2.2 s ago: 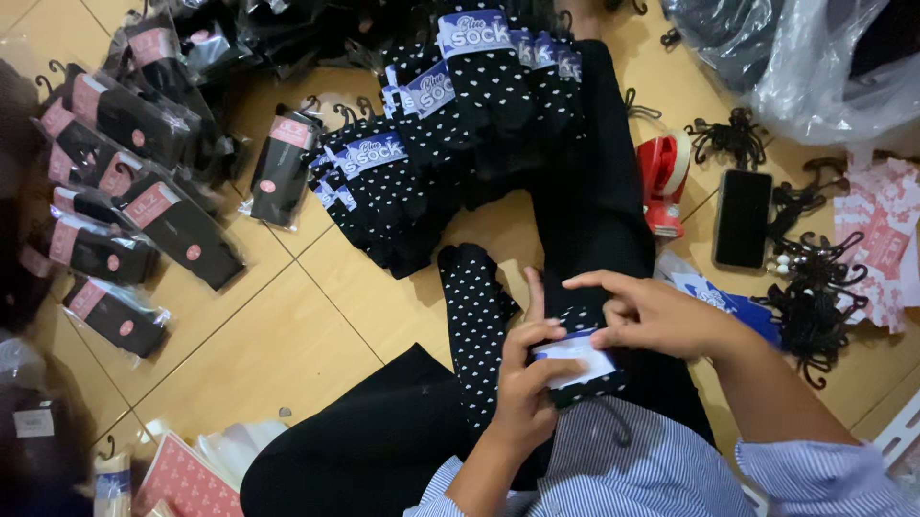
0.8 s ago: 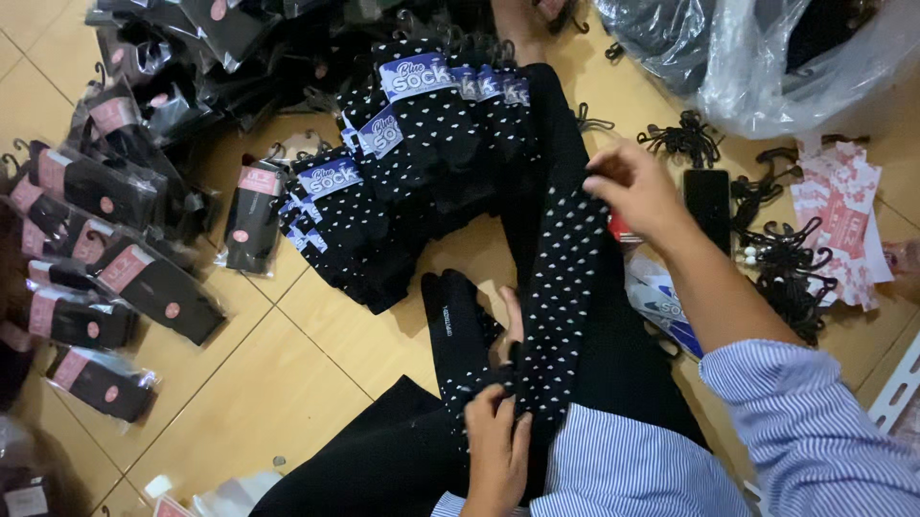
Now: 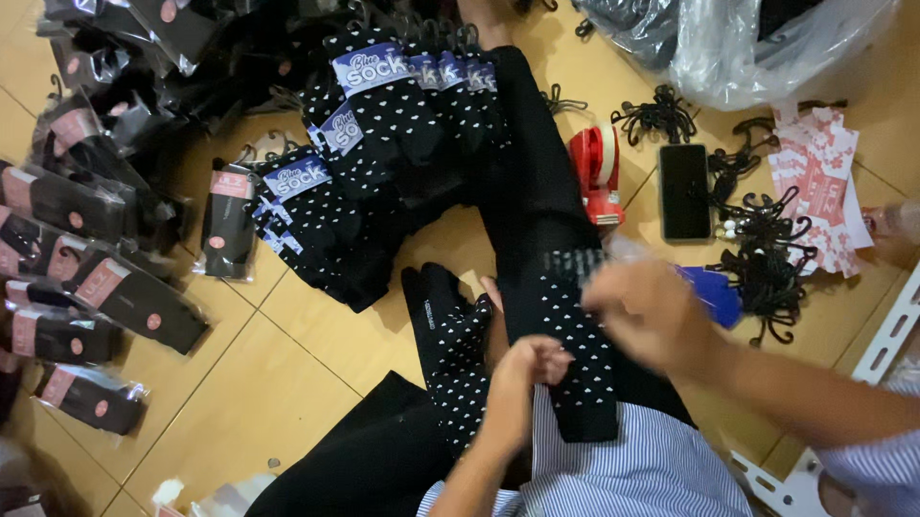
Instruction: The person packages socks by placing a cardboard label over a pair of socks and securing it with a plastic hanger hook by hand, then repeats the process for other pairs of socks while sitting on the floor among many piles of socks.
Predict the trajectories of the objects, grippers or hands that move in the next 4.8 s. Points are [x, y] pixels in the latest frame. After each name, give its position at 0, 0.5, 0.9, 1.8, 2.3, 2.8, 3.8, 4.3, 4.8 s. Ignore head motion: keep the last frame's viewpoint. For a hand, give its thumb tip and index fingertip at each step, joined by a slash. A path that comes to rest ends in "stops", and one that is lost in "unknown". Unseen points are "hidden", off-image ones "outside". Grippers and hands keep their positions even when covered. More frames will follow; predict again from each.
black heart-patterned sock pair: [581, 345] [579, 357] [581, 361] [585, 366] [587, 364] [599, 364] [571, 370] stops
blue cardboard sock label: hidden [667, 283] [667, 283] [667, 283] [667, 283] [662, 273] [654, 253] [647, 249] [545, 326]
black plastic hanger hook: hidden hidden hidden hidden [798, 188] [589, 276] [564, 276] stops
left hand: [530, 344]/[560, 346] [546, 315]/[544, 303] [571, 320]/[549, 314] [578, 326]/[564, 303] [582, 324]/[567, 299] [603, 327]/[578, 297] [571, 332]/[552, 294] [569, 332]/[552, 292] [558, 333]/[515, 302]
right hand: [604, 305]/[584, 297] [704, 283]/[707, 279] [724, 279]/[750, 283] [714, 278]/[704, 258] [813, 194]/[819, 190] [599, 277]/[581, 283] [681, 274]/[684, 269] [685, 257]/[680, 252] [578, 321]/[583, 288]

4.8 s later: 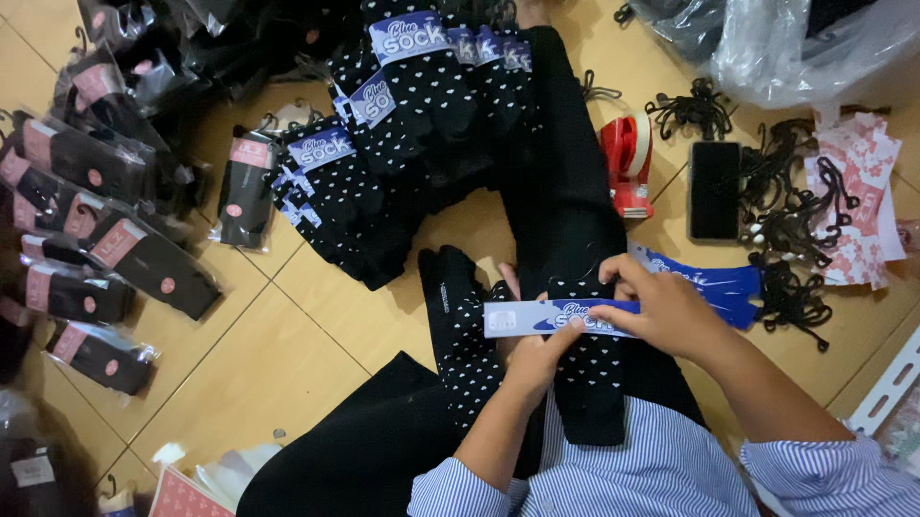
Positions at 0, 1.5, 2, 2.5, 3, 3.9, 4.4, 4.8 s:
black heart-patterned sock pair: [588, 362] [578, 352] [566, 353] [560, 370] [365, 177] [358, 175] stops
blue cardboard sock label: [563, 317] [569, 320] [558, 336] [552, 360] [351, 156] [339, 132] stops
black plastic hanger hook: [586, 264] hidden [579, 385] [592, 429] hidden hidden hidden hidden
left hand: [579, 325]/[535, 291] [556, 322]/[559, 312] [562, 362]/[558, 342] [553, 389]/[550, 373] [452, 373]/[425, 347] [465, 373]/[463, 368] [449, 378]/[452, 375] [453, 379]/[450, 378]
right hand: [599, 314]/[607, 282] [611, 276]/[620, 249] [638, 228]/[638, 235] [571, 342]/[538, 306] [380, 211]/[378, 143] [482, 263]/[475, 253] [455, 254]/[444, 242] [448, 257]/[444, 248]

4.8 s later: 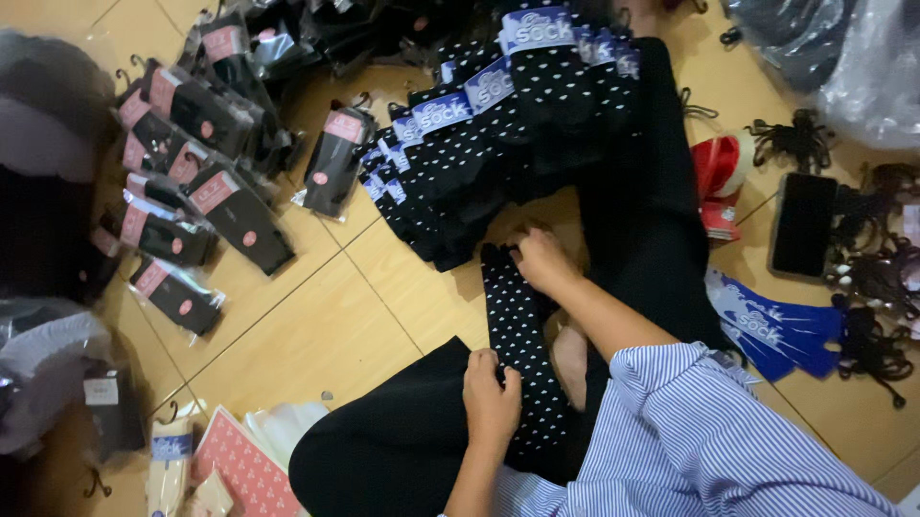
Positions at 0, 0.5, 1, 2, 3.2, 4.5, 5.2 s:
black heart-patterned sock pair: [523, 352] [528, 349] [668, 320] [665, 368] [686, 382] [664, 384] [662, 383]
blue cardboard sock label: hidden [779, 317] [779, 317] [779, 317] [779, 317] [746, 311] [670, 328]
black plastic hanger hook: hidden hidden hidden [851, 326] [778, 269] [694, 296] [665, 284]
left hand: [508, 368]/[503, 367] [507, 363]/[478, 330] [632, 430]/[623, 407] [648, 317]/[651, 307] [696, 336]/[687, 313] [676, 325]/[664, 310] [668, 347]/[631, 302]
right hand: [512, 252]/[508, 242] [518, 280]/[508, 268] [702, 167]/[698, 159] [848, 343]/[852, 324] [832, 267]/[815, 259] [753, 328]/[763, 300] [692, 327]/[701, 293]

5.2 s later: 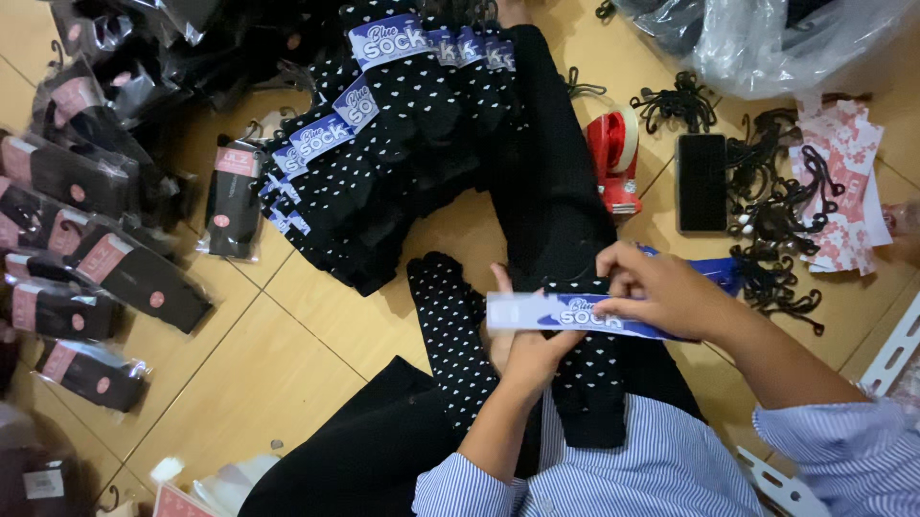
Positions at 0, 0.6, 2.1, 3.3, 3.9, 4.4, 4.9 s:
black heart-patterned sock pair: [588, 366] [580, 351] [545, 356] [336, 185] stops
black heart-patterned sock pair: [453, 342] [453, 342] [453, 342] [453, 349] [447, 374] [573, 310] [581, 339]
blue cardboard sock label: [582, 313] [546, 315] [540, 343] [315, 144] stops
black plastic hanger hook: [575, 269] [537, 255] [567, 403] hidden hidden hidden hidden
left hand: [586, 331]/[549, 291] [539, 311]/[503, 294] [546, 375]/[538, 354] [490, 410]/[480, 381] [475, 396]/[418, 375] [549, 430]/[544, 412] [568, 385]/[565, 358]
right hand: [600, 310]/[604, 273] [574, 315]/[594, 272] [624, 218]/[627, 226] [426, 247]/[424, 244] [456, 326]/[448, 317] [599, 167]/[602, 153] [603, 219]/[593, 194]

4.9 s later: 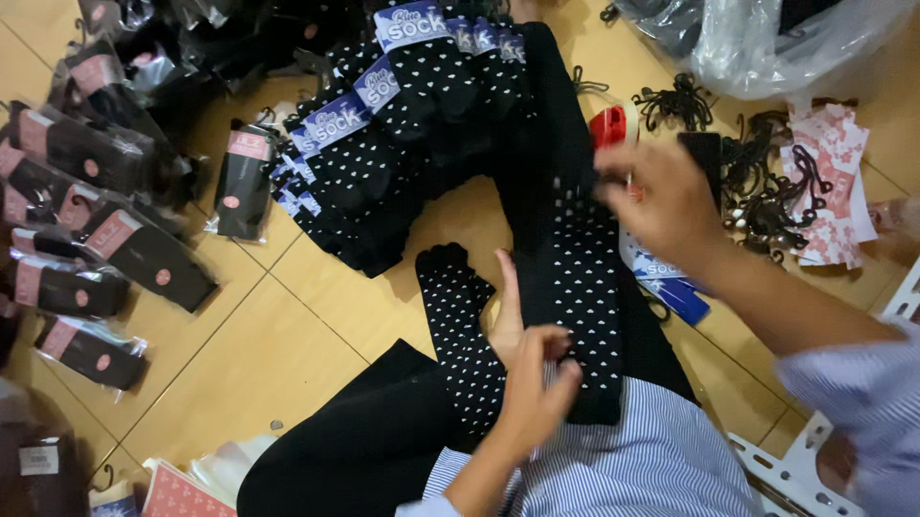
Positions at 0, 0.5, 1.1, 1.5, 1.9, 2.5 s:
black heart-patterned sock pair: [586, 309] [586, 341] [595, 342] [600, 348] [584, 347] [580, 345]
blue cardboard sock label: [658, 267] [658, 267] [658, 267] [658, 267] [664, 265] [610, 248]
black plastic hanger hook: hidden hidden [741, 211] [586, 266] [586, 250] [566, 258]
left hand: [572, 356]/[569, 332] [555, 288]/[518, 260] [591, 299]/[574, 295] [598, 304]/[583, 276] [575, 290]/[564, 274] [575, 307]/[545, 275]
right hand: [609, 198]/[600, 173] [664, 306]/[648, 294] [740, 214]/[737, 212] [582, 262]/[572, 264] [682, 278]/[679, 238] [636, 249]/[638, 232]

